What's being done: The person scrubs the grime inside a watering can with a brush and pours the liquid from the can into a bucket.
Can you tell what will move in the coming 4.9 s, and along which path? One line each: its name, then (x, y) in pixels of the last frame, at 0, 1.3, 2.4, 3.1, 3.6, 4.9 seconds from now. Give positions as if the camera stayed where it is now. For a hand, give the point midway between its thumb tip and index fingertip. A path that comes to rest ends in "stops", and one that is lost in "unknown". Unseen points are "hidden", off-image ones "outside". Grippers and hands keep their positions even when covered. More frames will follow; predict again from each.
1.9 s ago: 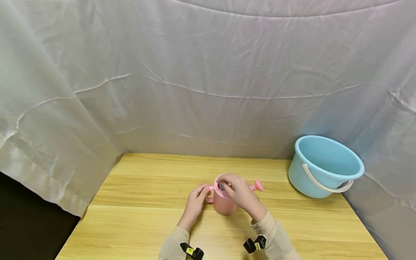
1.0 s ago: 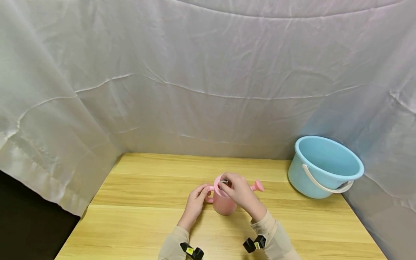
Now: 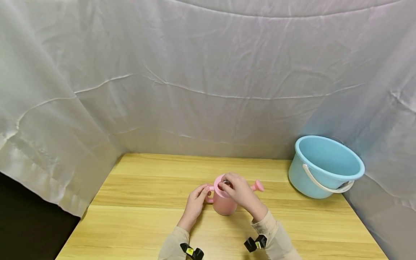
right hand: (221, 185) (222, 183) (225, 185) (225, 176) (225, 181) (226, 176)

